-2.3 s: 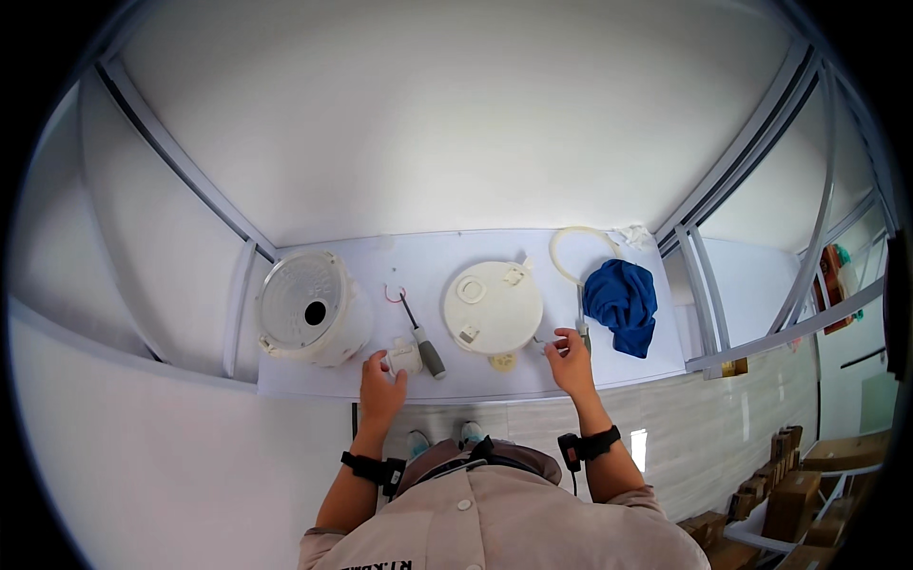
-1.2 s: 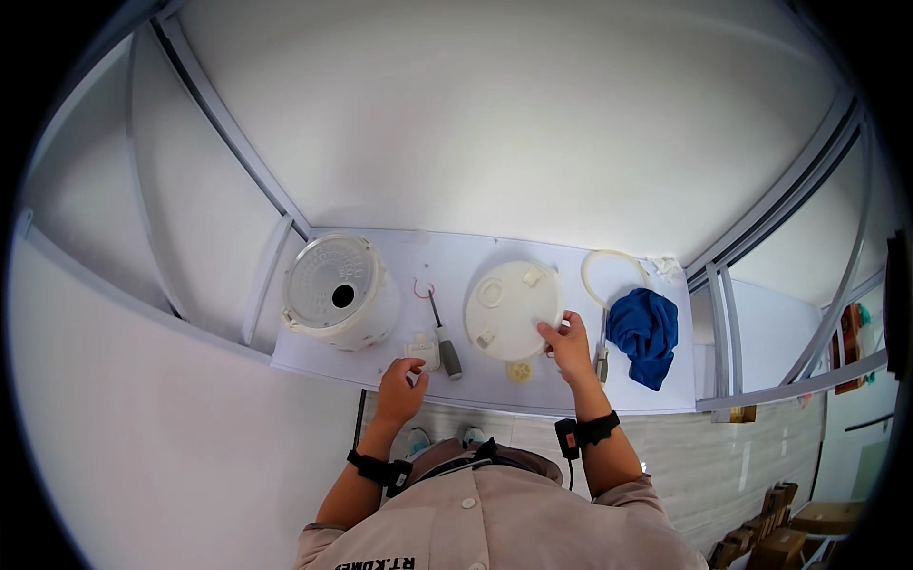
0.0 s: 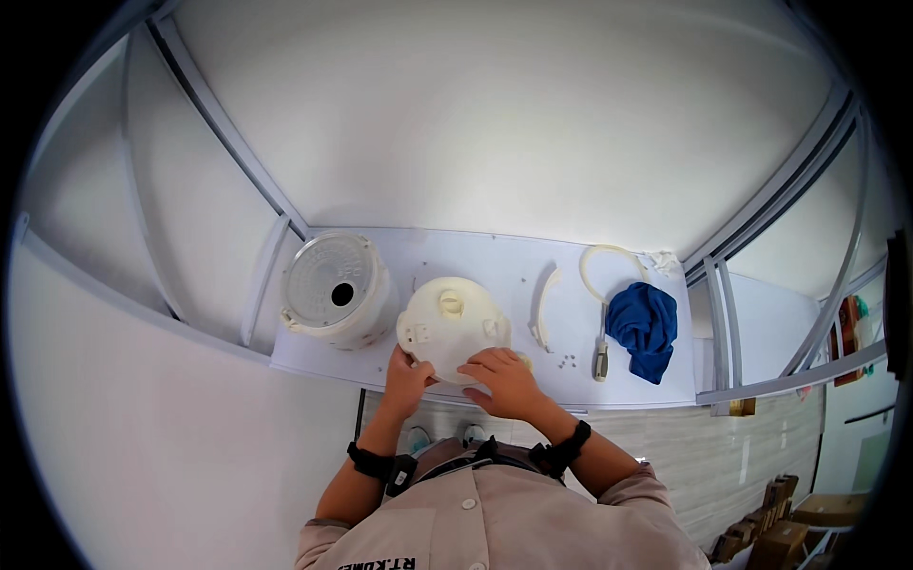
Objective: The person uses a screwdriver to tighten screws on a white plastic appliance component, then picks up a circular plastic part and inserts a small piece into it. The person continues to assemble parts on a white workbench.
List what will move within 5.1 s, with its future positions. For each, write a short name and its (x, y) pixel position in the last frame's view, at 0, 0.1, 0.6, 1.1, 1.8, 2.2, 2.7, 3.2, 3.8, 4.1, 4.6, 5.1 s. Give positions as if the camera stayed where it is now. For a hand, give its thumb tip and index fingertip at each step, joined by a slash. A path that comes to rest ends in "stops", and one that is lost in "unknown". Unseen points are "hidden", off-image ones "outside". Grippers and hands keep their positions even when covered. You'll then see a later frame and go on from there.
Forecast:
round white cooker lid: (454, 329) (452, 332) (476, 346) (442, 359) (439, 387) (442, 391) (453, 373) (469, 352) (477, 348) stops
small cream steam valve cap: hidden hidden hidden hidden (521, 366) (519, 363) (541, 348) (557, 356) (554, 370) (521, 384) (505, 380) (494, 372)
left hand: (431, 364)/(422, 336) (423, 368)/(416, 338) (429, 386)/(431, 345) (373, 365)/(405, 342) (374, 403)/(412, 368) (379, 405)/(415, 372) (407, 376)/(437, 353) (431, 354)/(434, 339) (451, 355)/(447, 331) (505, 370)/(516, 355) (485, 379)/(486, 372) (474, 371)/(476, 362)
right hand: (473, 386)/(467, 368) (492, 373)/(493, 355) (516, 355)/(523, 332) (487, 370)/(481, 348) (523, 377)/(533, 354) (513, 379)/(523, 353) (540, 359)/(537, 337) (568, 367)/(548, 340) (571, 373)/(536, 353) (539, 388)/(510, 367) (520, 379)/(506, 360) (510, 378)/(503, 360)

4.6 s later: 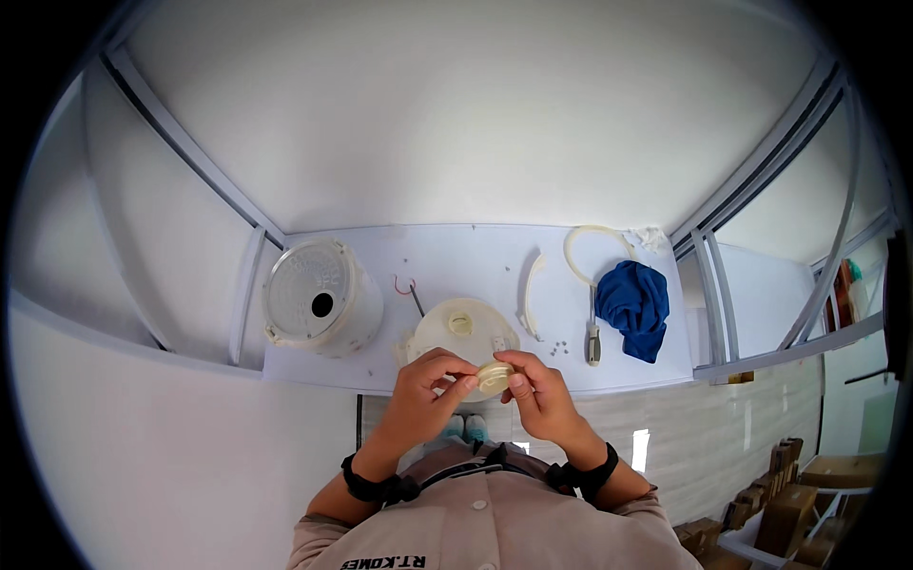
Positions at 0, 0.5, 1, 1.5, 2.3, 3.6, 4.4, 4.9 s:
small cream steam valve cap: (494, 378) (481, 372) (462, 374) (454, 389) (454, 380) (462, 379) (465, 373) (510, 348)
left hand: (473, 379)/(474, 371) (461, 372)/(463, 363) (443, 376)/(446, 374) (439, 386)/(439, 381) (434, 359)/(446, 369) (446, 385)/(446, 379) (445, 378)/(448, 374) (457, 375)/(457, 370)
right hand: (509, 375)/(494, 357) (499, 376)/(489, 358) (478, 386)/(474, 378) (473, 389)/(471, 381) (474, 363)/(467, 366) (458, 381)/(464, 360) (469, 384)/(464, 356) (518, 353)/(520, 348)

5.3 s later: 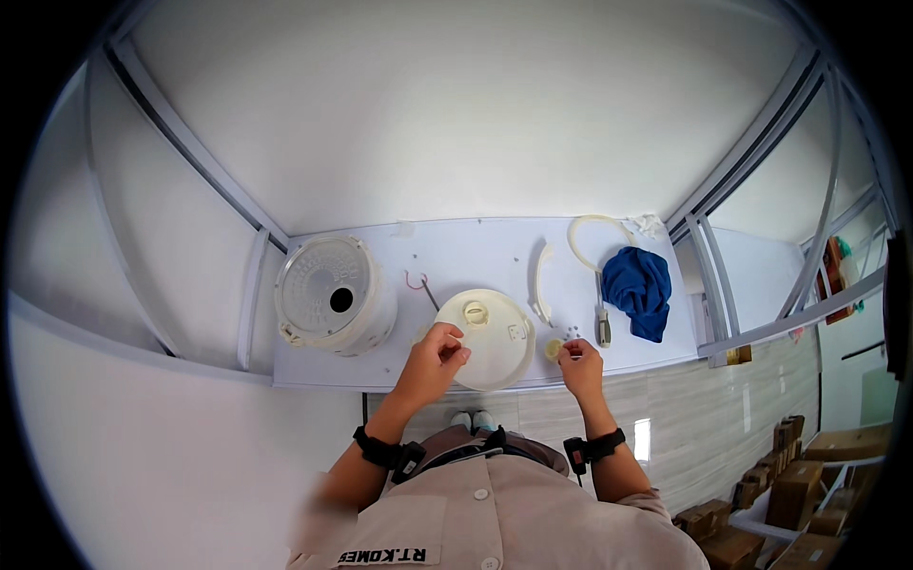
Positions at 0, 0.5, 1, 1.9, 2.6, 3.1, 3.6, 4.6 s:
small translucent sealing ring: hidden (472, 345) (483, 341) (478, 327) stops
left hand: (465, 352)/(462, 338) (463, 349)/(463, 344) (476, 351)/(474, 347) (467, 328)/(464, 322) (469, 318)/(466, 311) stops
right hand: (562, 349)/(564, 348) (537, 345)/(545, 335) (494, 349)/(493, 337) (489, 333)/(491, 327) (493, 319)/(496, 316) (493, 322)/(496, 318) (491, 324)/(494, 317) (492, 323)/(488, 313)

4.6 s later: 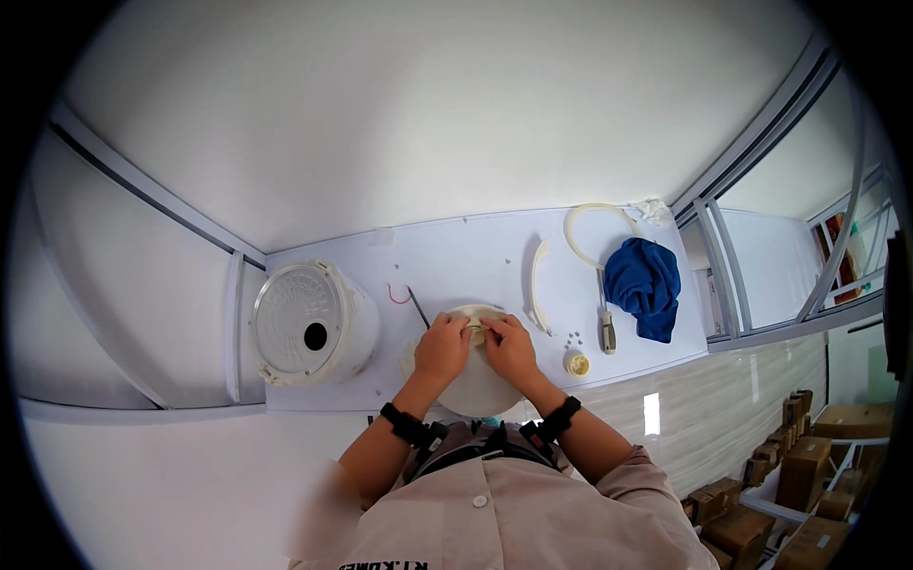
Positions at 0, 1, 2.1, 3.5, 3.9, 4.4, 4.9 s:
left hand: (469, 330)/(465, 322) (469, 319)/(466, 321) (460, 323)/(459, 325) (473, 320)/(473, 321) (476, 320)/(472, 321) (479, 327)/(474, 324) (477, 342)/(476, 340)

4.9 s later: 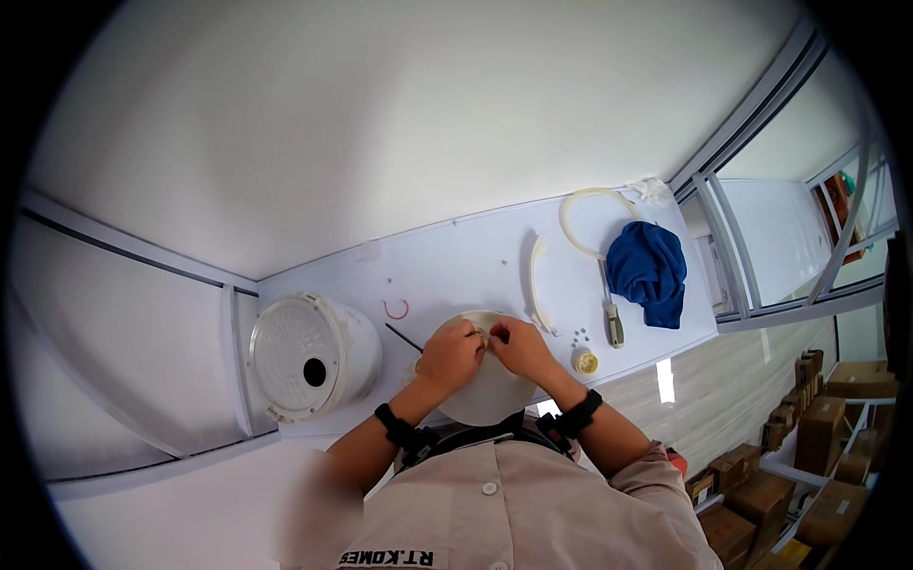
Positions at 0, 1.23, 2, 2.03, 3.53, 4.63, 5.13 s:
left hand: (480, 349)/(479, 346) (472, 336)/(468, 331) (468, 334)/(464, 336) (468, 333)/(464, 336) (486, 349)/(484, 328) (486, 347)/(476, 320) (480, 350)/(475, 327)
right hand: (493, 337)/(493, 332) (502, 344)/(496, 340) (500, 350)/(494, 344) (500, 350)/(494, 344) (504, 353)/(495, 338) (492, 331)/(497, 332) (487, 333)/(492, 335)

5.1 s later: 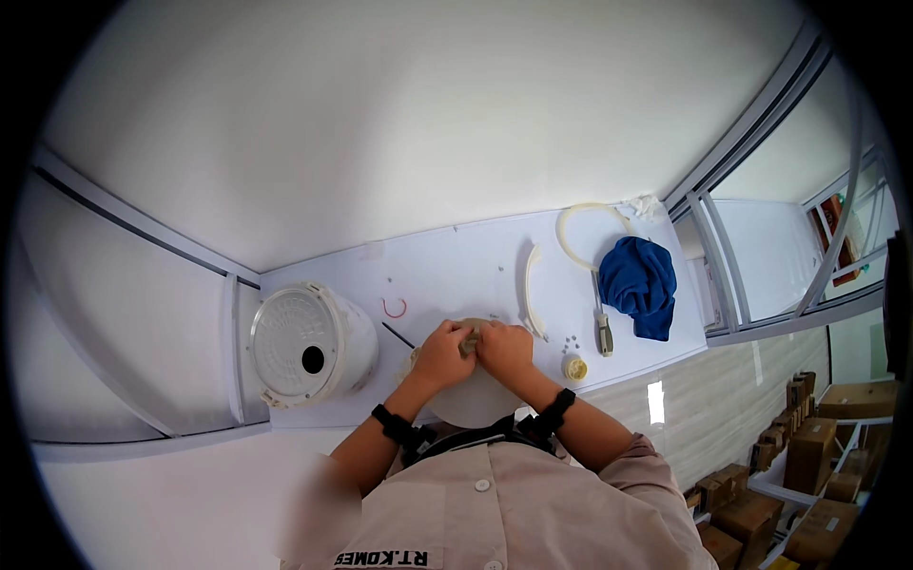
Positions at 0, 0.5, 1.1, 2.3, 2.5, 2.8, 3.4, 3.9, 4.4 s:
round white cooker lid: (472, 373) (475, 371) (475, 372) (479, 358) (484, 372) (476, 383) (489, 381) stops
small cream steam valve cap: (575, 368) (576, 368) (576, 369) (542, 355) (555, 351) (537, 352) (537, 357) (531, 355) (526, 359)
small translucent sealing ring: (469, 342) (472, 342) (472, 341) (477, 325) (479, 338) (461, 349) (480, 349) stops
left hand: (473, 353)/(470, 330) (474, 357)/(469, 330) (440, 344)/(429, 319) (430, 332)/(425, 322) (436, 366)/(435, 340) (435, 378)/(437, 339) (456, 382)/(459, 340) stops
right hand: (481, 338)/(486, 339) (542, 332)/(544, 332) (566, 383)/(580, 355) (527, 369)/(541, 339) (537, 366)/(551, 333) (524, 370)/(537, 327) (514, 371)/(540, 344) (548, 355)/(536, 318) (545, 363)/(519, 329)

